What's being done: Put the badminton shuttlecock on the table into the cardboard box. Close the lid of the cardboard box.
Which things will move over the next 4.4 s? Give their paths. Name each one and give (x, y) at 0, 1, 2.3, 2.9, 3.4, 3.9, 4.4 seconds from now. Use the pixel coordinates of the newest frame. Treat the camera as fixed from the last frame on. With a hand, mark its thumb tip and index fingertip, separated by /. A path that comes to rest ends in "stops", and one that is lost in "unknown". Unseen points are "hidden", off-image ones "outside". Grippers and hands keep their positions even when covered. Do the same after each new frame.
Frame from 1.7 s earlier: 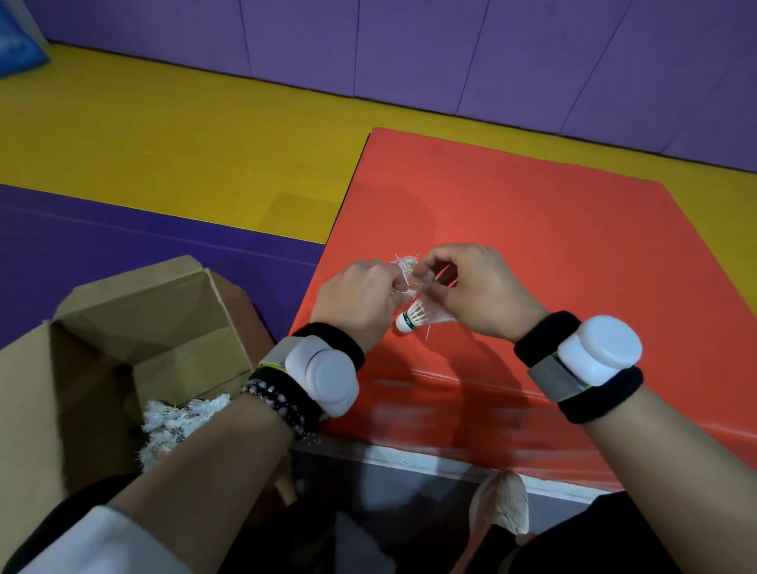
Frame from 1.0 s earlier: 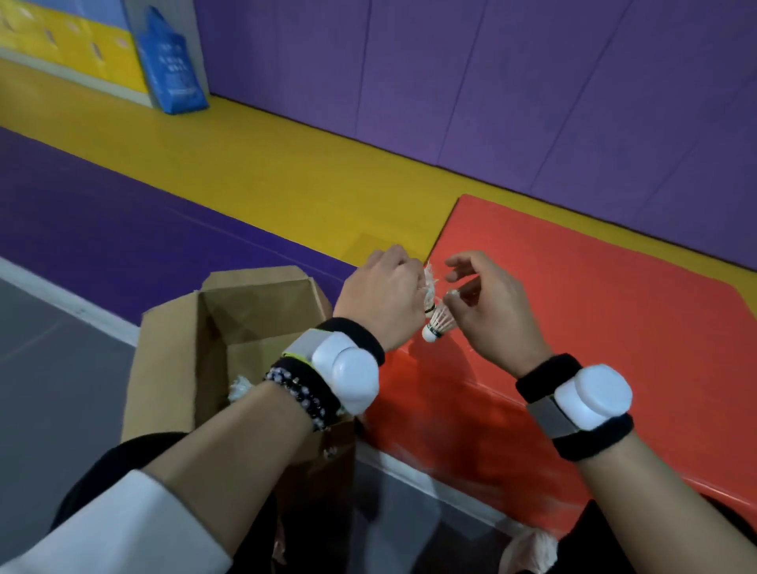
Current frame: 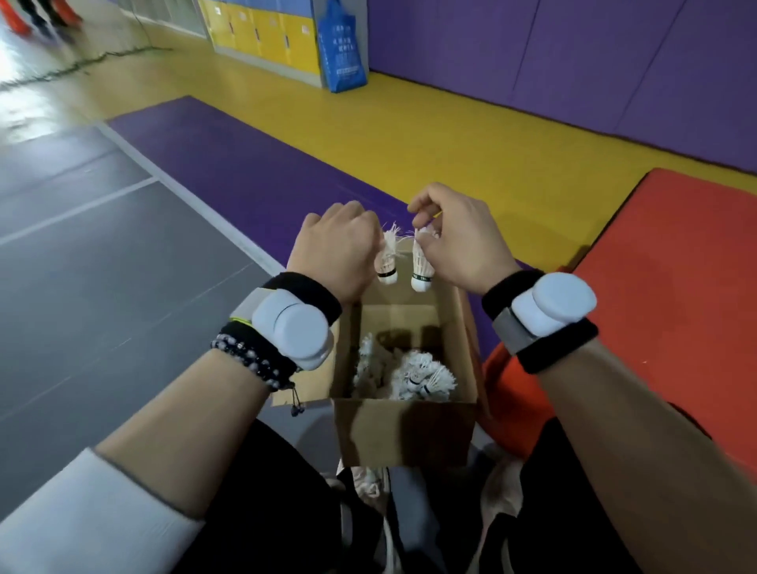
frayed white shuttlecock: (388, 257) (374, 360) hidden hidden hidden hidden hidden
white shuttlecock with dark band: (422, 260) (416, 362) hidden hidden hidden hidden hidden
cardboard box: (402, 355) (402, 355) (402, 355) (401, 332) stops
left hand: (377, 232)/(374, 236) (372, 352)/(356, 332) (374, 410)/(342, 404) (372, 322)/(359, 372) (380, 324)/(360, 349) (382, 400)/(378, 396) (382, 408)/(375, 398)
right hand: (431, 234)/(412, 215) (421, 365)/(424, 348) (467, 424)/(472, 424) (469, 328)/(461, 378) (469, 331)/(469, 360) (467, 420)/(472, 383) (469, 418)/(473, 393)

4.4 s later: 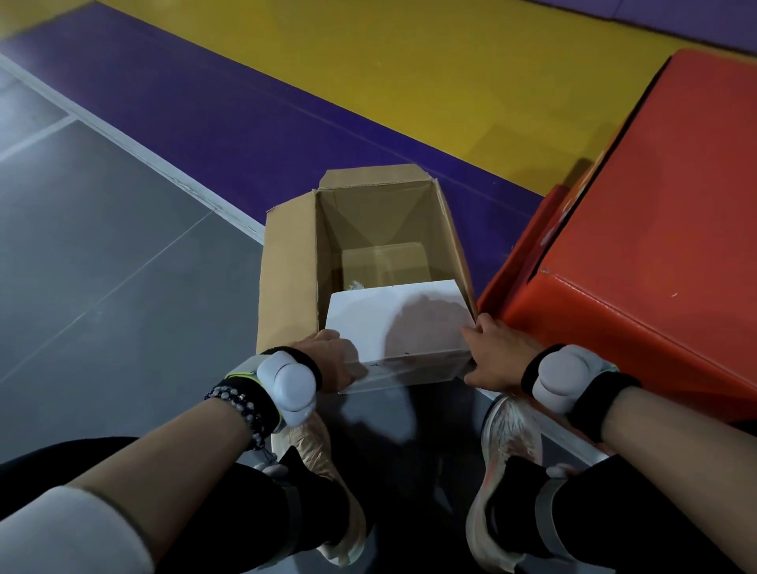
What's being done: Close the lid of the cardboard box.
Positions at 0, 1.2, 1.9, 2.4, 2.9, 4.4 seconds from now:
cardboard box: (384, 282) (384, 280) (387, 271) (390, 281) (351, 273) (348, 265)
left hand: (369, 374)/(360, 362) (338, 195)/(324, 176) (344, 204)/(307, 165) (320, 235)/(324, 186) (280, 224)/(268, 190) (275, 234)/(255, 189)
right hand: (466, 372)/(468, 343) (408, 186)/(427, 164) (410, 180)/(412, 172) (433, 235)/(422, 186) (384, 220)/(374, 183) (419, 224)/(440, 169)

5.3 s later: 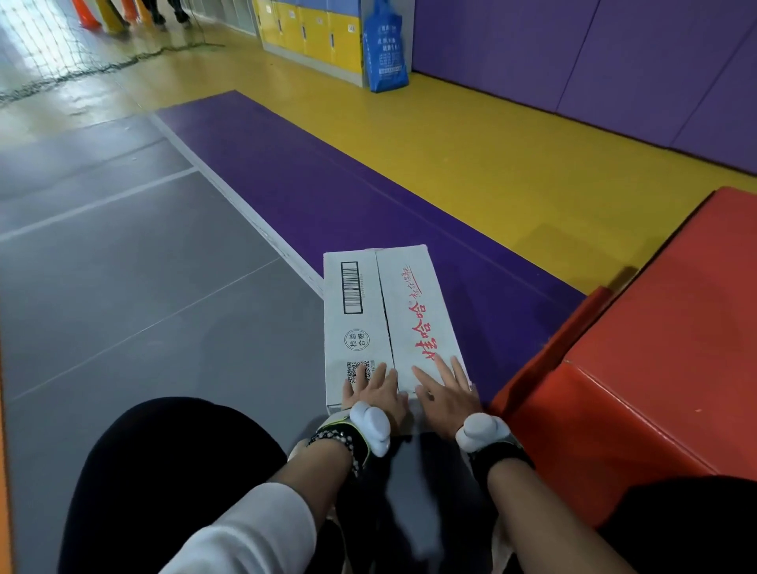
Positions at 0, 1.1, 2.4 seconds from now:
cardboard box: (390, 334) (426, 324) (491, 318)
left hand: (403, 389)/(394, 369) (388, 376)/(372, 350) (445, 368)/(429, 321)
right hand: (420, 386)/(415, 363) (442, 394)/(482, 376) (458, 397)/(527, 384)

